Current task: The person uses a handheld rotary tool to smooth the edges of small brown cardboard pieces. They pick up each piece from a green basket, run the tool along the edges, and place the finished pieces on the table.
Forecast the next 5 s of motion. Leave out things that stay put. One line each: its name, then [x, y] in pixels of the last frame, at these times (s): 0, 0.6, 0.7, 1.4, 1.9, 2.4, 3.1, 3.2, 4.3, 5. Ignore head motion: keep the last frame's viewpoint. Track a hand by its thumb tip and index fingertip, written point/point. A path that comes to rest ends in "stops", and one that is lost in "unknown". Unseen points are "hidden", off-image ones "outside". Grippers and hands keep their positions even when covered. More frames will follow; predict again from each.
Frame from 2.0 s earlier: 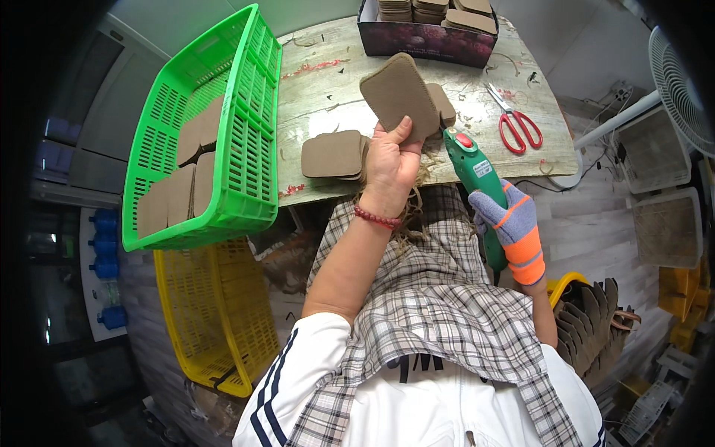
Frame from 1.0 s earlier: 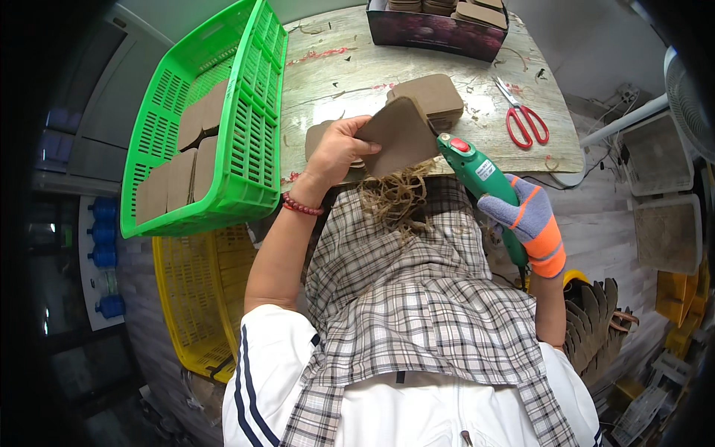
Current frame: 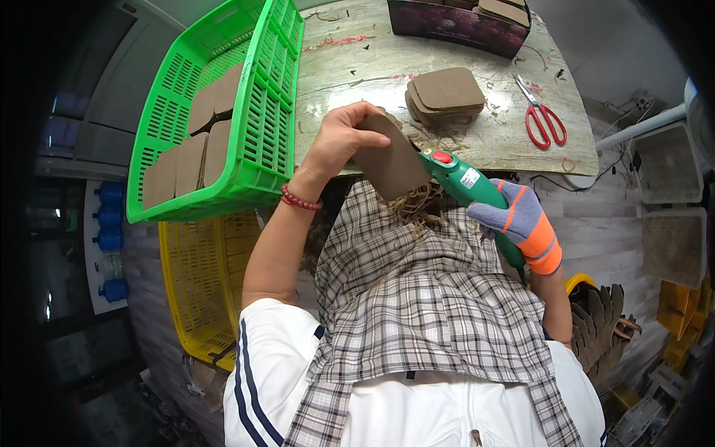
green electric cutter: [474, 190] [486, 173] [496, 176] [513, 182] [510, 172] [523, 166] [508, 180] [506, 178] [473, 185] [506, 176]
brown cardboard piece: [390, 156] [346, 123] [352, 126] [352, 122] [352, 122] [352, 122] [352, 122] [352, 122] [352, 122] hidden
brown cardboard piece: [448, 88] [448, 88] [448, 88] [454, 76] [431, 70] [458, 108] [425, 128] [428, 135] [403, 177] [353, 122]
left hand: [387, 140]/[386, 123] [333, 117]/[329, 99] [332, 119]/[326, 99] [436, 84]/[424, 76] [433, 91]/[420, 75] [455, 127]/[450, 108] [400, 139]/[412, 115] [402, 145]/[415, 121] [404, 165]/[412, 141] [397, 94]/[391, 67]
right hand: [470, 210]/[471, 199] [483, 191]/[484, 186] [492, 192]/[493, 186] [506, 194]/[509, 191] [501, 188]/[504, 186] [514, 181]/[516, 181] [503, 200]/[505, 193] [500, 199]/[504, 192] [467, 205]/[471, 196] [500, 190]/[502, 186]

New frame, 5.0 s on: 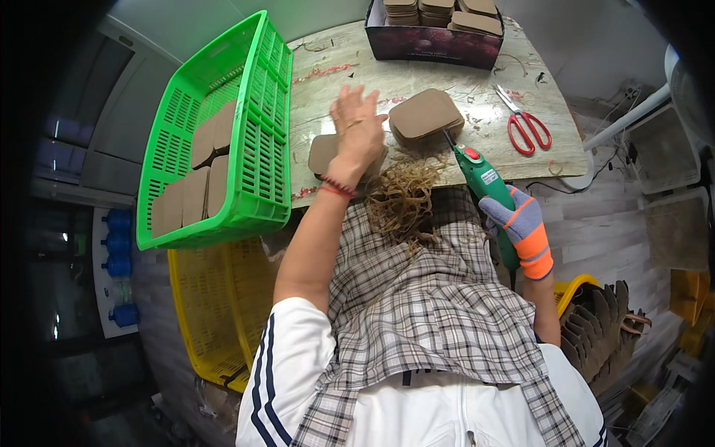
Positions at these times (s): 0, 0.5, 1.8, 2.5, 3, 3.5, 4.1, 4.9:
green electric cutter: [489, 188] [498, 188] [507, 177] [484, 186] [474, 199] [464, 198] [466, 188] [476, 175]
brown cardboard piece: [423, 113] [427, 112] [433, 140] [414, 170] [378, 161] [393, 194] [358, 125] [395, 130]
left hand: [381, 119]/[373, 94] [411, 117]/[399, 112] [428, 154]/[423, 133] [396, 177]/[404, 155] [373, 149]/[368, 135] [398, 181]/[407, 156] [373, 136]/[363, 123] [404, 145]/[390, 124]
right hand: [483, 202]/[487, 198] [493, 200]/[496, 199] [503, 192]/[505, 191] [481, 207]/[485, 200] [473, 217]/[476, 212] [460, 218]/[462, 210] [460, 205]/[465, 198] [470, 194]/[475, 191]

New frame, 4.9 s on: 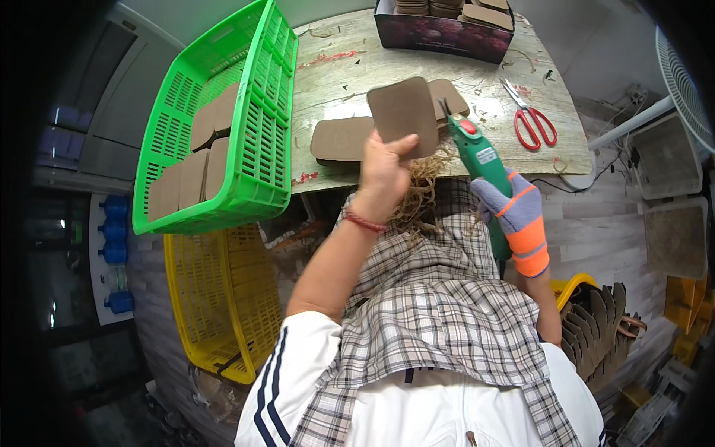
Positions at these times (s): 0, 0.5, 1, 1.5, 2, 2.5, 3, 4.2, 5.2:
green electric cutter: [483, 167] [505, 173] [509, 173] [498, 178] [500, 174] [511, 173] [496, 182] [463, 189] [504, 182]
brown cardboard piece: [403, 116] [350, 136] [349, 132] [349, 132] [349, 132] [349, 132] [349, 132] [349, 132] hidden
brown cardboard piece: [447, 97] [447, 97] [450, 97] [430, 77] [441, 100] [442, 129] [423, 159] [393, 197] [348, 131]
left hand: [410, 133]/[396, 111] [340, 123]/[340, 108] [425, 110]/[411, 90] [417, 98]/[405, 87] [436, 116]/[425, 102] [423, 139]/[421, 118] [403, 162]/[412, 140] [401, 169]/[408, 124] [434, 114]/[416, 108]
right hand: [475, 185]/[481, 183] [499, 184]/[502, 185] [502, 185]/[506, 186] [490, 192]/[494, 190] [492, 188]/[497, 190] [507, 189]/[509, 191] [493, 201]/[494, 194] [462, 211]/[464, 200] [499, 194]/[502, 193]

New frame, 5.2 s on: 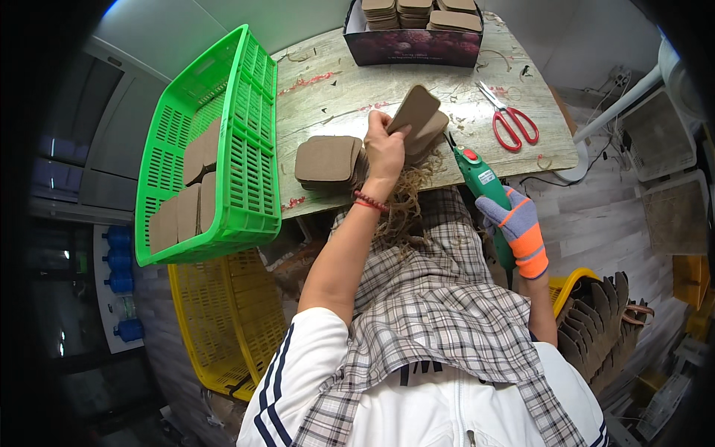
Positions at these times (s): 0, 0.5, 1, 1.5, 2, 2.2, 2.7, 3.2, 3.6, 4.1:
green electric cutter: [485, 188] [478, 185] [487, 174] [489, 190] [473, 186] [480, 181] [471, 194] [469, 203] [458, 210] [441, 205]
brown cardboard piece: [412, 113] [392, 106] [420, 138] [394, 149] [405, 181] [390, 169] [385, 170] [367, 178] [361, 185] [375, 219]
left hand: [410, 128]/[393, 124] [403, 123]/[390, 110] [431, 153]/[420, 135] [385, 161]/[390, 136] [394, 188]/[403, 165] [383, 179]/[391, 154] [377, 179]/[385, 156] [360, 170]/[369, 152] [368, 168]/[368, 151] [382, 205]/[396, 159]
right hand: [480, 201]/[484, 199] [472, 200]/[477, 198] [481, 189]/[486, 191] [487, 208]/[489, 204] [471, 204]/[475, 200] [477, 201]/[481, 197] [468, 215]/[475, 207] [470, 225]/[471, 214] [456, 232]/[459, 217] [436, 230]/[438, 210]

